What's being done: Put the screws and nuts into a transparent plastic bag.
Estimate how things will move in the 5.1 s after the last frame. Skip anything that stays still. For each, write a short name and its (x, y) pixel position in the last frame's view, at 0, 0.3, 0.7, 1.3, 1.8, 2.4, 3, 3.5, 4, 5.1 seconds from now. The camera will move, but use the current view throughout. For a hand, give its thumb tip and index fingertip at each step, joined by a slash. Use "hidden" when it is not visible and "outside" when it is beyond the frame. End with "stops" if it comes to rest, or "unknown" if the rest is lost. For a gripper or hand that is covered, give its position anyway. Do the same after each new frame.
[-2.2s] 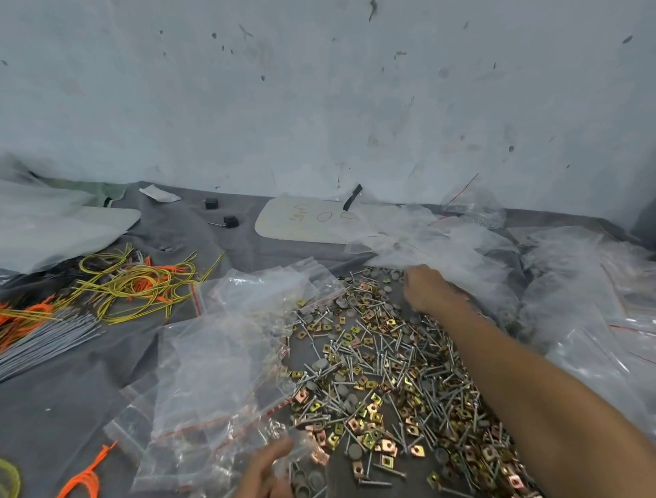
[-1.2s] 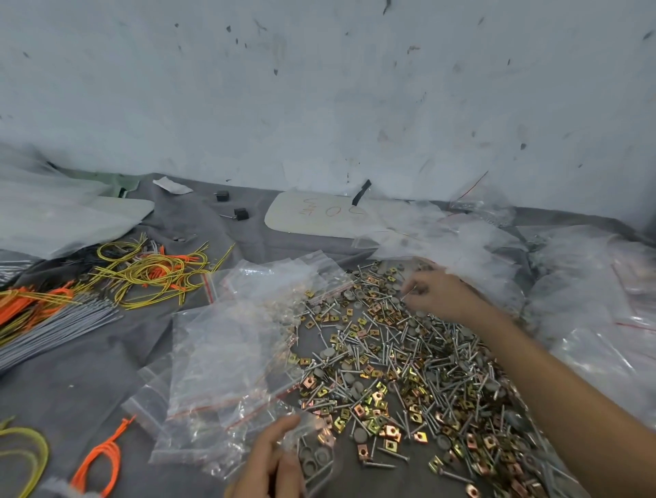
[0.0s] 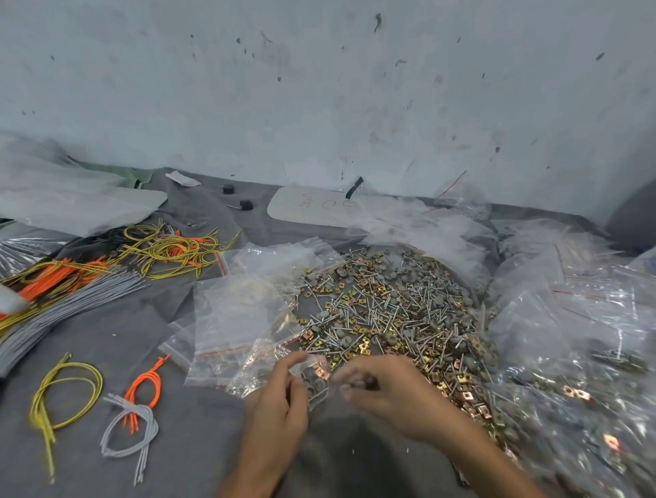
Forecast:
clear zip bag with screws and nuts: (311, 380) (300, 378) (298, 375) (310, 376) (310, 378) (312, 379) (310, 379) (312, 379) (318, 359) (318, 364)
left hand: (299, 380)/(310, 356) (299, 383)/(310, 353) (295, 378)/(306, 352) (298, 380)/(306, 354) (299, 380)/(307, 354) (297, 380)/(306, 354) (298, 380)/(307, 354) (299, 378)/(308, 353) (315, 359)/(322, 335) (315, 365)/(325, 340)
right hand: (343, 393)/(333, 387) (314, 381)/(309, 378) (319, 381)/(302, 376) (401, 358)/(393, 338) (386, 325)/(380, 320) (385, 356)/(381, 356) (388, 372)/(377, 359) (387, 350)/(382, 355) (329, 368)/(325, 359) (415, 350)/(408, 349)

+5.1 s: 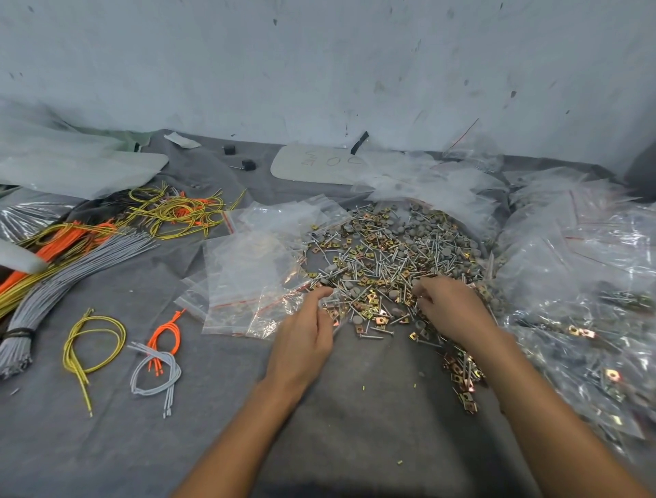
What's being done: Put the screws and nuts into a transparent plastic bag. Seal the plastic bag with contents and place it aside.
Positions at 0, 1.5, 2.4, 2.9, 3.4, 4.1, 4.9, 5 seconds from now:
clear zip bag with screws and nuts: (328, 311) (318, 301) (356, 323) (356, 342) (351, 320) (407, 341) (409, 362) (408, 370)
left hand: (325, 311)/(333, 289) (299, 290)/(299, 274) (363, 276)/(366, 276) (373, 301)/(373, 296) (328, 280)/(333, 282) (406, 305)/(404, 310) (432, 326)/(432, 320) (437, 327)/(436, 322)
right hand: (422, 297)/(415, 297) (342, 270)/(341, 283) (395, 276)/(378, 251) (379, 299)/(381, 301) (418, 296)/(427, 299) (480, 317)/(472, 314) (444, 330)/(441, 326) (445, 332)/(448, 332)

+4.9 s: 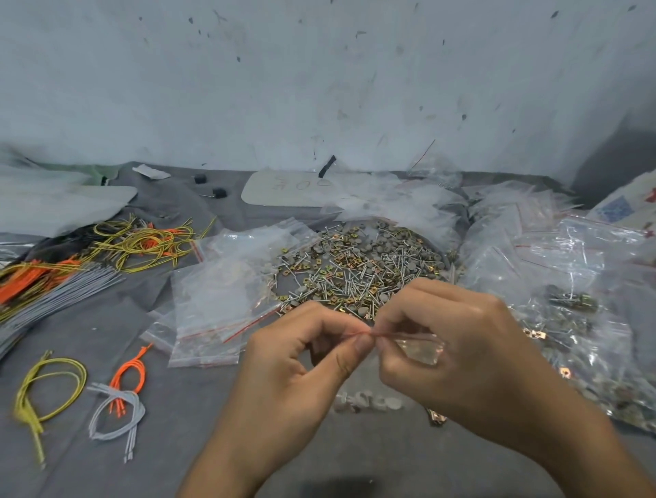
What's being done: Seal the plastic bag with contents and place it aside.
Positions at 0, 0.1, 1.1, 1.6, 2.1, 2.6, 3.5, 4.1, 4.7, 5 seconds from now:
clear zip bag with screws and nuts: (374, 378) (374, 385) (435, 345) (559, 297) stops
clear zip bag with red seal: hidden hidden hidden hidden hidden (279, 351) (261, 381) (250, 345) (246, 345) (263, 341)
left hand: (371, 341)/(372, 335) (374, 342)/(375, 338) (332, 325)/(343, 312) unknown
right hand: (382, 344)/(381, 341) (383, 346)/(386, 346) (431, 318)/(426, 337) unknown

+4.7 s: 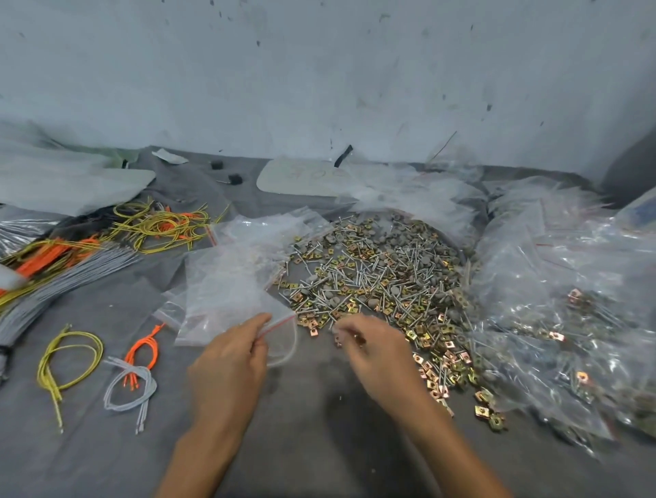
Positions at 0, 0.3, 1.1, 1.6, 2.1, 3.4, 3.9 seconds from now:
clear zip bag with red seal: (256, 329) (273, 326) (276, 331) stops
left hand: (256, 342)/(265, 318) (297, 346)/(299, 320) (294, 343)/(294, 340) (300, 346)/(306, 335) stops
right hand: (340, 334)/(332, 327) (356, 333)/(359, 330) (364, 319)/(363, 324) (353, 329)/(357, 341) (305, 353)/(318, 359) (354, 315)/(353, 315) (349, 311)/(354, 329)

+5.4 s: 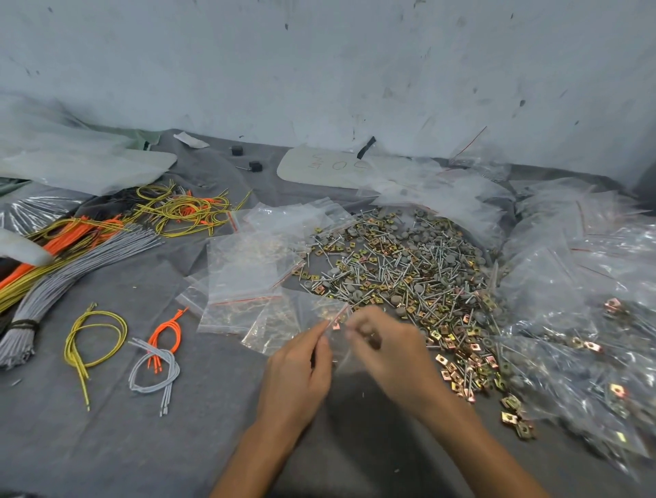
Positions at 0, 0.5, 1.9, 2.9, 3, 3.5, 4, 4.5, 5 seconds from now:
right hand: (345, 334)/(347, 329) (374, 317)/(367, 311) (375, 309)/(375, 313) (371, 314)/(368, 315) (371, 315)/(369, 318) (348, 344)/(349, 347) (384, 314)/(373, 311) (385, 317)/(387, 319) (332, 338)/(320, 337)

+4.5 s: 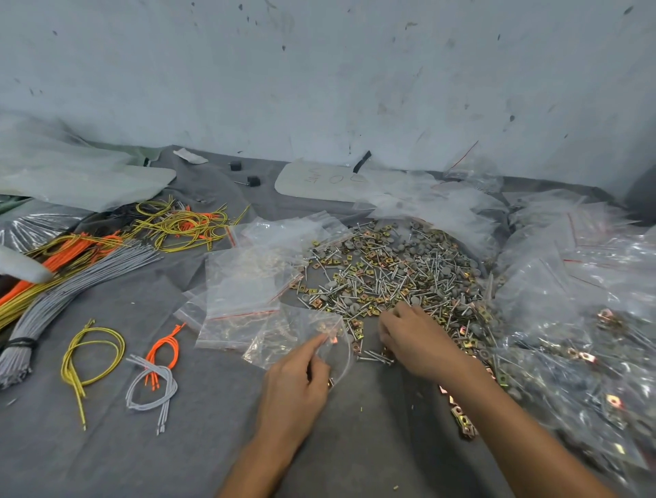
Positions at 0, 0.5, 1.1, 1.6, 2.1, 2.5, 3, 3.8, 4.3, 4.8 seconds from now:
right hand: (382, 329)/(384, 331) (330, 352)/(317, 351) (346, 285)/(338, 284) (335, 282)/(333, 282) (342, 274)/(340, 277) (349, 353)/(346, 349) (347, 287)/(344, 288) (347, 291)/(338, 288) (360, 350)/(350, 347) (349, 283)/(345, 282)

